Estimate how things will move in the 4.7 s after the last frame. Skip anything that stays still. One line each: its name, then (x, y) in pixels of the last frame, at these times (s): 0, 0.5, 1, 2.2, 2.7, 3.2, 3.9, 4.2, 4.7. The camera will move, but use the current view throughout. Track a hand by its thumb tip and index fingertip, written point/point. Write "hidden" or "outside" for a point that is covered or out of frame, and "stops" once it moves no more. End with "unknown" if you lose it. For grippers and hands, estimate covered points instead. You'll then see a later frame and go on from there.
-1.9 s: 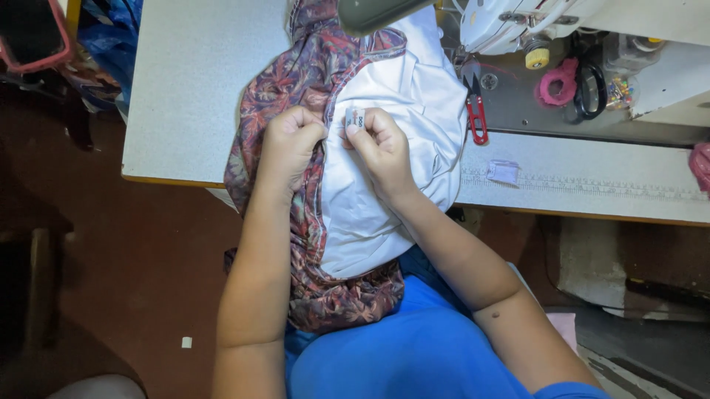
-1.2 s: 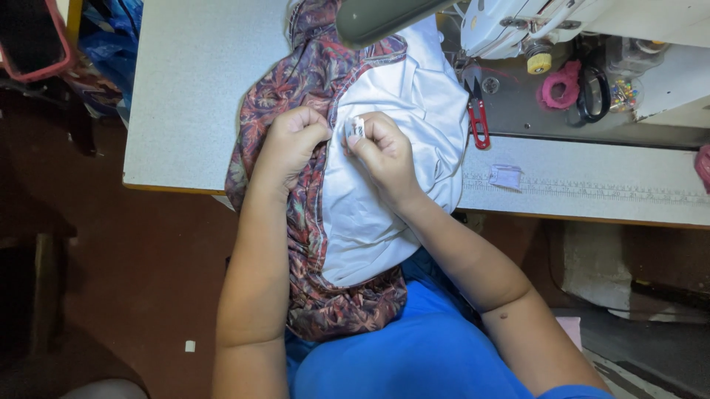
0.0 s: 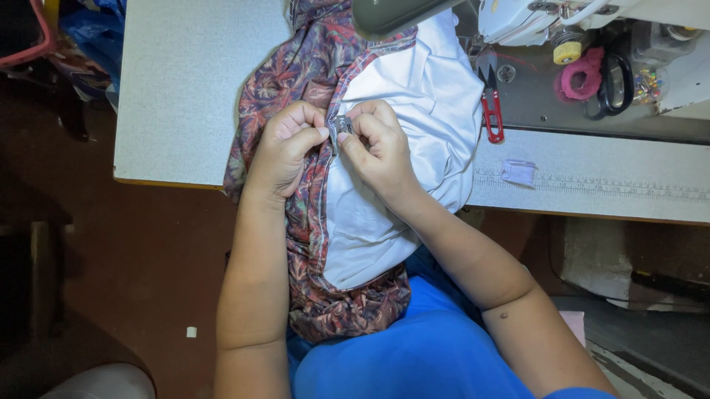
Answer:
metal razor blade: (343, 126) (342, 127) (342, 127) (352, 136) (355, 165) (375, 127) (357, 157) (344, 156) (358, 131)
left hand: (326, 133)/(322, 129) (325, 133)/(322, 129) (325, 134)/(322, 130) (322, 123)/(321, 111) (344, 169)/(343, 167) (326, 130)/(313, 140) (336, 132)/(327, 140) (320, 127)/(323, 131) (331, 119)/(325, 120)
right hand: (343, 132)/(353, 145) (342, 132)/(353, 146) (341, 133)/(352, 147) (350, 145)/(362, 153) (359, 166)/(363, 153) (369, 135)/(368, 132) (365, 163)/(377, 166) (352, 161)/(355, 162) (357, 139)/(357, 143)

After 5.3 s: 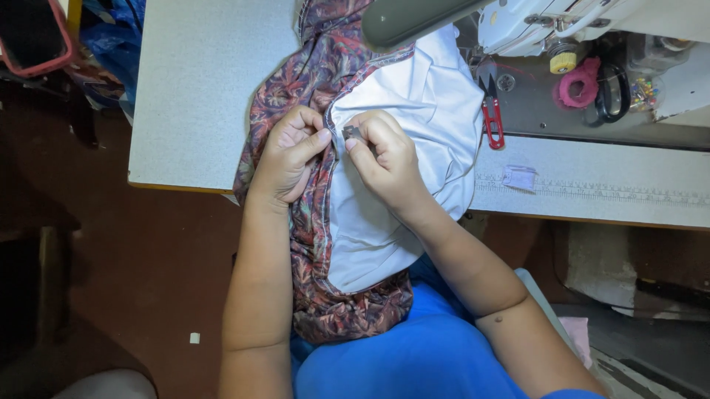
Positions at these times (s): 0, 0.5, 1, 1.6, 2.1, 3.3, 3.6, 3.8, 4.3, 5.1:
metal razor blade: (351, 134) (345, 134) (340, 136) (342, 135) (355, 132) (343, 133) (342, 133) (341, 132) (339, 131) (375, 123)
right hand: (350, 132)/(362, 153) (346, 134)/(358, 152) (343, 135)/(355, 152) (344, 134)/(353, 151) (355, 133)/(365, 152) (343, 133)/(356, 149) (341, 135)/(352, 150) (340, 135)/(353, 149) (337, 135)/(351, 149) (370, 122)/(378, 140)

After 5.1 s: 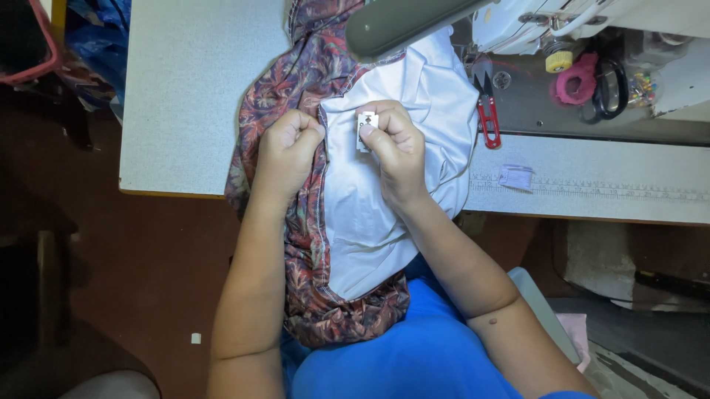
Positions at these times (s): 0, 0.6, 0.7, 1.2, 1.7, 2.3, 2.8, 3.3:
metal razor blade: (367, 126) (337, 131) (335, 133) (329, 139) stops
right hand: (363, 126)/(371, 144) (335, 135)/(344, 147) (334, 136)/(341, 148) (329, 141)/(340, 153) (327, 141)/(338, 153) (327, 141)/(339, 153) (325, 140)/(339, 153) (326, 145)/(345, 155)

